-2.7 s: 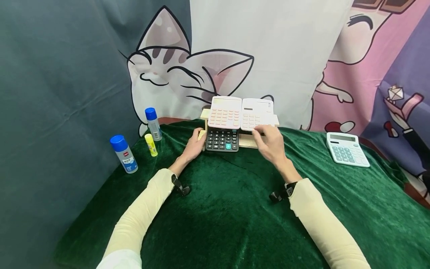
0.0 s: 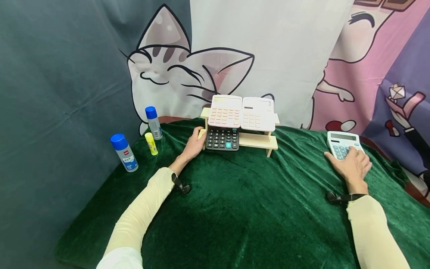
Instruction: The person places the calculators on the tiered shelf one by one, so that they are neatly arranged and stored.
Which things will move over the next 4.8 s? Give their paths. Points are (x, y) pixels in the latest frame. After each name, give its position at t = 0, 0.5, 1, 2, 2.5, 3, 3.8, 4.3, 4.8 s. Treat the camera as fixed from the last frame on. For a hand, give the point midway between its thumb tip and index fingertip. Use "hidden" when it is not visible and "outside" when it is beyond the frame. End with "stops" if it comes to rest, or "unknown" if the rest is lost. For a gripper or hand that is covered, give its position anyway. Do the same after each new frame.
light blue calculator: (347, 148) (347, 146) (346, 146) (345, 146) (340, 138) (331, 127) (305, 114) (287, 117) (267, 129)
right hand: (342, 151) (349, 154) (350, 152) (345, 152) (341, 143) (333, 131) (308, 122) (290, 125) (273, 137)

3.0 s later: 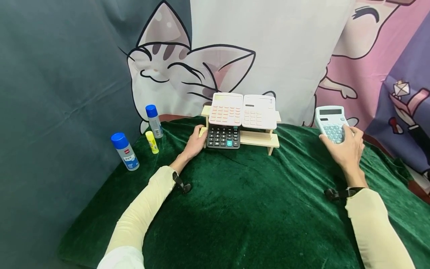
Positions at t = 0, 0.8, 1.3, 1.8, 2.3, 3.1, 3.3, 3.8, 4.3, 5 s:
light blue calculator: (333, 125) (307, 112) (289, 115) (269, 127) (259, 143) (265, 140) (262, 140) stops
right hand: (336, 129) (310, 119) (292, 124) (274, 136) (264, 149) (272, 146) (267, 146) (266, 150) (262, 148) (274, 148)

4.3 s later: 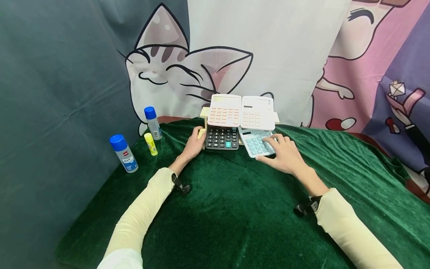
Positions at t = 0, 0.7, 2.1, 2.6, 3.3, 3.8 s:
right hand: (261, 149) (273, 149) (269, 147) stops

